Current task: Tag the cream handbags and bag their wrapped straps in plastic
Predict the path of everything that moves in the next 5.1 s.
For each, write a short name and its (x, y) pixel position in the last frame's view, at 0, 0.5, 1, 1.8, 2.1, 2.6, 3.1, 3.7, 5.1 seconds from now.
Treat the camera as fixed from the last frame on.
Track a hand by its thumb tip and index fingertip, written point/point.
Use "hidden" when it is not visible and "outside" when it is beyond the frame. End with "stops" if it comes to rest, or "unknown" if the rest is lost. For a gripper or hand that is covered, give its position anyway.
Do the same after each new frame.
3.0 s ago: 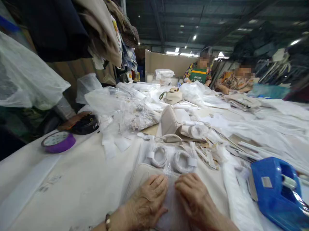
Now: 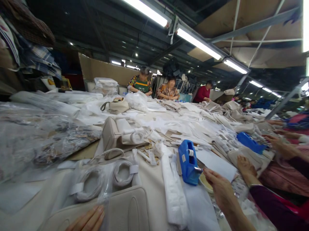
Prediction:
strip of clear tape: (201, 171) (202, 184) (169, 187) (103, 195) (101, 196) (96, 198) (100, 201) (103, 195) hidden
right hand: (202, 168)/(201, 170) (201, 187)/(204, 192) (144, 227)/outside (110, 188)/(111, 192) (110, 183)/(110, 191) (109, 198)/(110, 203) (107, 194)/(107, 200) (114, 181)/(114, 188) (107, 210)/(97, 199)

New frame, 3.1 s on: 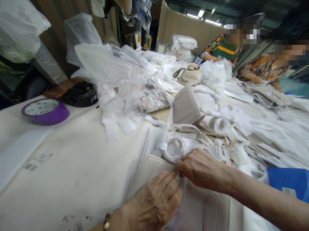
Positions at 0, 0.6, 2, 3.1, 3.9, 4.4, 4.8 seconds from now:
cream handbag with coiled wrapped straps: (182, 186) (182, 186) (182, 186) (215, 207) (217, 196) stops
cream handbag with coiled wrapped straps: (196, 110) (196, 110) (196, 110) (196, 110) (203, 112) (200, 109) (201, 105)
left hand: (181, 209)/(184, 190) (182, 211)/(184, 188) (181, 201)/(181, 191) (203, 182)/(214, 173) (226, 140)/(227, 141) (218, 125)/(223, 125) (211, 120)/(217, 121)
right hand: (186, 170)/(185, 175) (196, 164)/(193, 170) (185, 186)/(178, 169) (240, 174)/(236, 165) (251, 152)/(242, 150) (240, 139)/(232, 139) (226, 133)/(228, 133)

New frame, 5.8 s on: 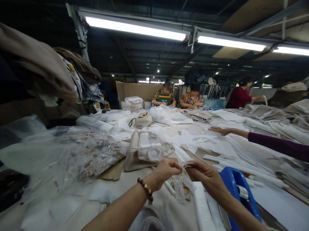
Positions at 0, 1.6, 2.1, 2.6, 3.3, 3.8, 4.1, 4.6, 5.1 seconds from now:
brown hang tag with string: (190, 172) (163, 196) hidden hidden (158, 190) (152, 189) (147, 181) (146, 186) (144, 189)
left hand: (182, 172)/(182, 172) (154, 170)/(156, 174) (155, 190)/(155, 188) (152, 189)/(152, 190) (143, 198)/(145, 194) (140, 193)/(138, 195) (133, 193)/(138, 186) (138, 193)/(140, 184) (144, 198)/(146, 189)
right hand: (188, 167)/(184, 166) (157, 169)/(157, 174) (145, 189)/(151, 192) (147, 196)/(151, 197) (150, 190)/(149, 191) (145, 192)/(144, 187) (153, 180)/(145, 181) (142, 186)/(141, 191) (145, 195)/(140, 199)

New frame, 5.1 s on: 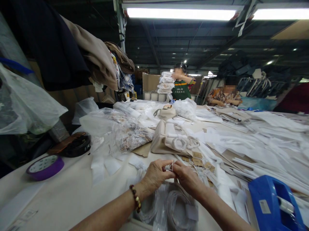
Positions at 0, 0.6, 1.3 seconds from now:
cream handbag with coiled wrapped straps: (163, 217) (163, 217) outside
brown hang tag with string: (174, 168) (179, 163) (185, 158)
left hand: (175, 174)/(176, 168) (171, 167)/(168, 172) (182, 162)/(181, 157)
right hand: (174, 173)/(169, 174) (177, 162)/(172, 166) (175, 167)/(177, 174)

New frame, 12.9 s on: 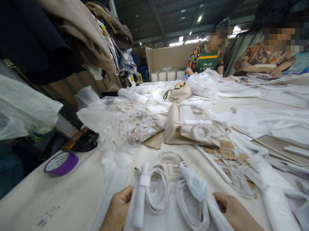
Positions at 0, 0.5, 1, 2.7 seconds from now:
left hand: (147, 201)/(139, 204) (148, 190)/(143, 190) (146, 175)/(144, 176) outside/(143, 215)
right hand: (204, 212)/(209, 215) (202, 193)/(202, 197) (203, 195)/(202, 197) outside

